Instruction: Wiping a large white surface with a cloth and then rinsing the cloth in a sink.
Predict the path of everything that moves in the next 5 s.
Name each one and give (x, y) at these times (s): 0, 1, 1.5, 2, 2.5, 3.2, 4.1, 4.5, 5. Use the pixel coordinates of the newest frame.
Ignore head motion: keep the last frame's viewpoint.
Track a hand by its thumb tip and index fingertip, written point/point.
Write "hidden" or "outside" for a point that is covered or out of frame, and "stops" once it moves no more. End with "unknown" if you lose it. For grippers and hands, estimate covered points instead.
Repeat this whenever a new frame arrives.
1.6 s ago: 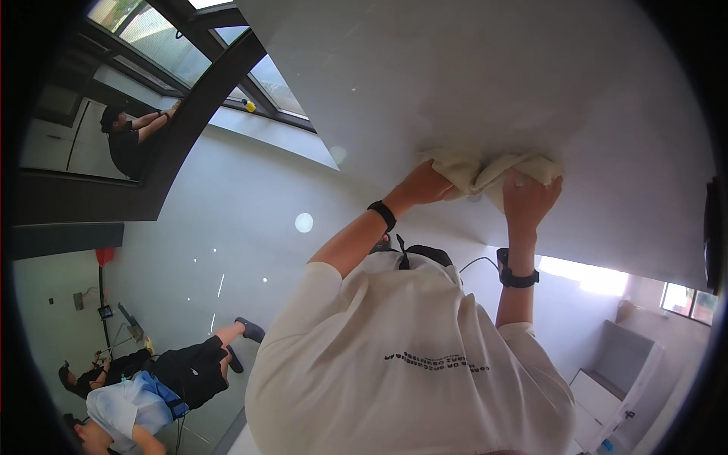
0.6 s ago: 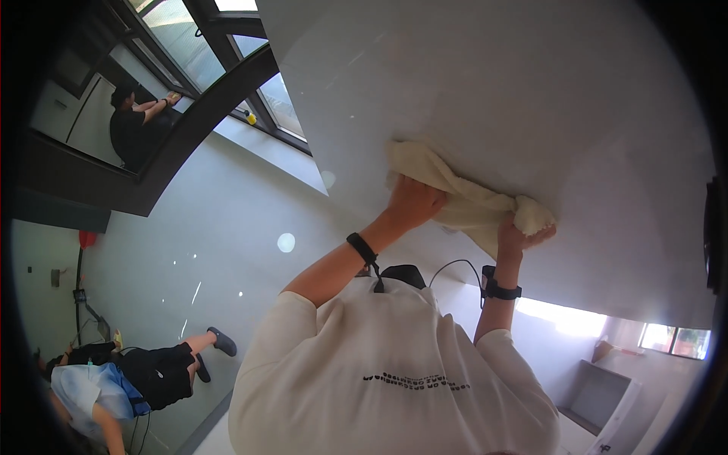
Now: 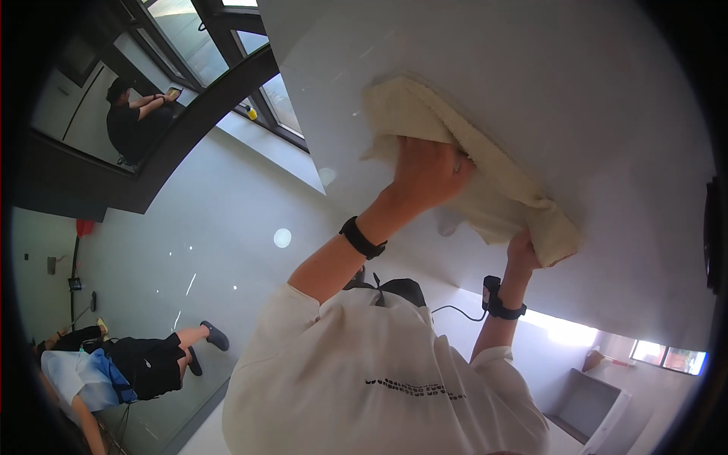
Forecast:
pale yellow cloth: (483, 168) (425, 187) (441, 188) (449, 189) (446, 153) (345, 112) (376, 167) (381, 102) (368, 142)
left hand: (462, 158)/(451, 119) (392, 173)/(395, 159) (414, 191)/(417, 174) (412, 177)/(419, 162) (405, 140)/(406, 124) (338, 106)/(337, 92) (340, 156)/(340, 131) (346, 100)/(346, 79) (331, 126)/(328, 99)
right hand: (533, 217)/(548, 209) (464, 210)/(478, 197) (483, 223)/(502, 211) (476, 236)/(496, 221) (473, 182)/(506, 171) (385, 148)/(388, 135) (409, 180)/(425, 164) (427, 134)/(457, 121) (425, 175)/(440, 161)

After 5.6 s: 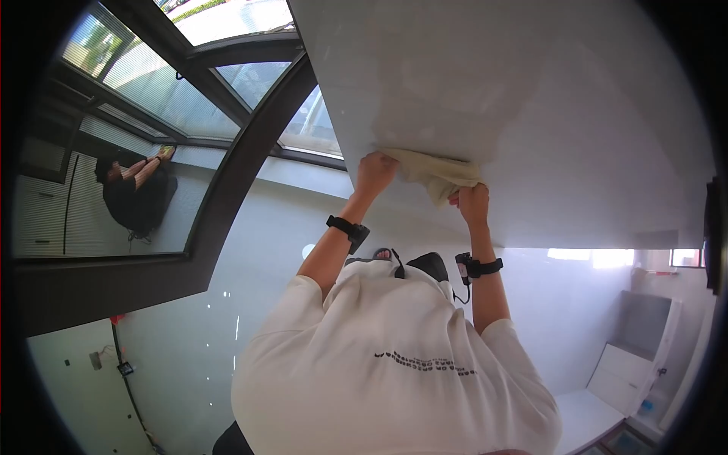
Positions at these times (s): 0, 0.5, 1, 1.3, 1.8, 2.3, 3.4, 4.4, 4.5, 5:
pale yellow cloth: (435, 173) (448, 126) (429, 167) (478, 130) (480, 209) (543, 224) (561, 208) (557, 229) (552, 226) (513, 235)
left hand: (395, 158)/(391, 159) (420, 116)/(398, 91) (406, 152)/(413, 147) (424, 107)/(437, 93) (475, 200)/(472, 194) (527, 219)/(525, 202) (496, 177)/(511, 159) (507, 221)/(508, 193) (490, 210)/(484, 193) (486, 230)/(485, 224)
right hand: (465, 176)/(466, 183) (508, 137)/(493, 119) (453, 168)/(449, 160) (522, 147)/(511, 135) (488, 211)/(488, 204) (563, 241)/(561, 230) (590, 234)/(594, 215) (580, 249)/(588, 231) (574, 244)/(586, 225) (524, 249)/(532, 238)

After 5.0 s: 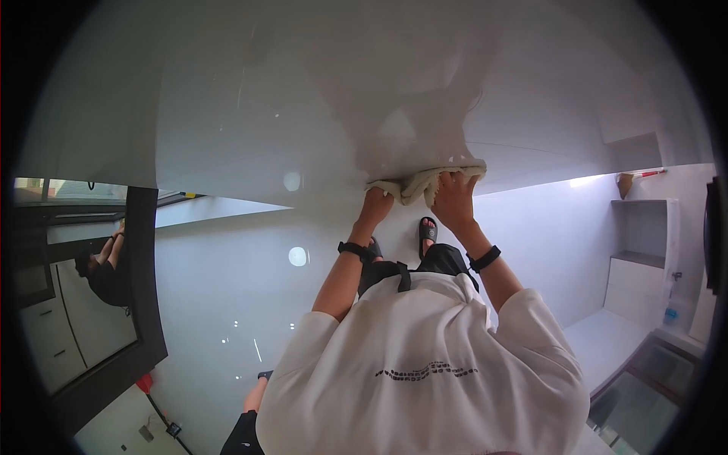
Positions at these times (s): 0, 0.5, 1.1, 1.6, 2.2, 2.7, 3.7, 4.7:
pale yellow cloth: (421, 183) (516, 155) (544, 180) (582, 155) (531, 178) (540, 160) (582, 156) (611, 159)
left hand: (391, 188)/(391, 181) (457, 154)/(462, 141) (513, 176)/(511, 168) (590, 156)/(589, 146) (503, 175)/(502, 167) (494, 142)/(497, 130) (595, 177)/(597, 152) (603, 186)/(598, 180)
right hand: (434, 194)/(438, 179) (543, 156)/(569, 137) (559, 180)/(571, 171) (570, 166)/(579, 152) (550, 177)/(559, 165) (565, 179)/(567, 162) (587, 172)/(599, 154) (621, 127)/(616, 114)

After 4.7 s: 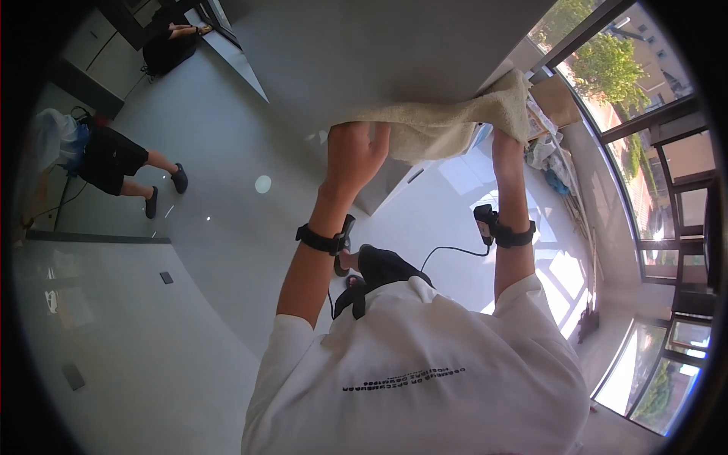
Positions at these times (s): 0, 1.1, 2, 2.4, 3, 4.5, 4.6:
pale yellow cloth: (441, 125) (435, 125) (434, 138) (462, 64) (463, 115) (428, 97) (434, 82)
left hand: (386, 124)/(384, 116) (425, 134)/(407, 112) (441, 149)/(425, 122) (464, 81)/(438, 46) (477, 123)/(460, 98) (427, 136)/(403, 121) (435, 129)/(412, 112)
right hand: (497, 112)/(495, 93) (439, 108)/(439, 83) (446, 129)/(423, 107) (496, 113)/(477, 85) (474, 120)/(465, 101) (467, 105)/(465, 92) (481, 87)/(481, 72)

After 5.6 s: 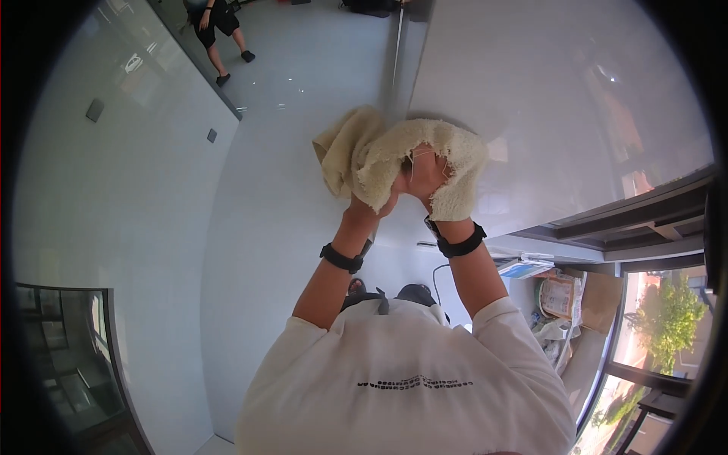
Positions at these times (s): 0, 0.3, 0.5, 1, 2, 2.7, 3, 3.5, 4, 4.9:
pale yellow cloth: (392, 152) (446, 168) (440, 182) (454, 148) (402, 174) (406, 110) (450, 74) (406, 120) (429, 51) (404, 108)
left hand: (403, 176)/(403, 149) (414, 190)/(428, 169) (410, 200)/(420, 178) (425, 168)/(433, 129) (398, 162)/(413, 155) (399, 94)/(414, 86) (420, 67)/(437, 59) (393, 106)/(407, 103) (432, 35)/(438, 33) (407, 100)/(415, 99)
right hand: (399, 158)/(405, 144) (471, 168)/(497, 150) (484, 197)/(510, 180) (454, 200)/(482, 179) (409, 169)/(430, 161) (387, 153)/(390, 150) (403, 125)/(412, 125) (404, 155)/(401, 165) (414, 104)/(416, 110) (390, 164)/(384, 174)

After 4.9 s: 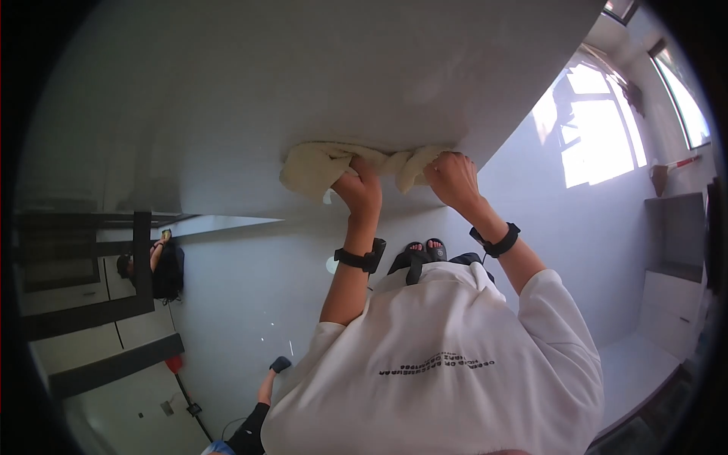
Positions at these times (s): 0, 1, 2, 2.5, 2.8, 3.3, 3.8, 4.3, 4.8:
pale yellow cloth: (364, 159) (506, 420) outside outside outside outside (553, 454) (588, 421) (599, 414)
left hand: (358, 154)/(355, 144) (522, 410)/(529, 412) outside outside outside outside (556, 444)/(556, 446) (587, 418)/(589, 419) (599, 411)/(601, 411)
right hand: (436, 167)/(443, 173) (491, 438)/(491, 439) outside outside outside outside (558, 451)/outside (590, 419)/(584, 421) (599, 414)/(592, 417)

